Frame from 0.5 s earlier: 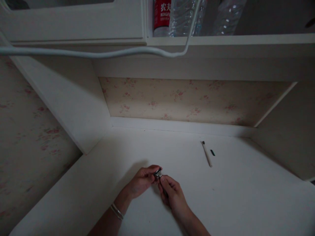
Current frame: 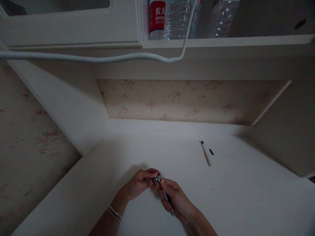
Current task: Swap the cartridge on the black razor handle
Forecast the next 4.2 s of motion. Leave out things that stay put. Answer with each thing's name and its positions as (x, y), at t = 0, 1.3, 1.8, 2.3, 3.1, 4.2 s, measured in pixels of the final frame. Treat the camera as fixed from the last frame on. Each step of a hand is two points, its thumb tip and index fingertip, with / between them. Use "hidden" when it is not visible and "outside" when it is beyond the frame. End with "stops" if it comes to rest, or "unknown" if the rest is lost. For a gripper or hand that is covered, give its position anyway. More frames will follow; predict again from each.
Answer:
black razor handle: (166, 195) (165, 192) (165, 193) (166, 196) (166, 193) (180, 172)
dark razor cartridge: (156, 178) (155, 171) (157, 174) (155, 178) (159, 174) (175, 156)
left hand: (154, 183)/(158, 176) (151, 176)/(155, 168) (153, 178)/(158, 170) (155, 183)/(159, 178) (155, 176)/(157, 169) (162, 177)/(161, 167)
right hand: (162, 179)/(157, 189) (163, 177)/(158, 188) (162, 177)/(157, 186) (162, 179)/(158, 191) (161, 179)/(158, 188) (177, 165)/(175, 165)

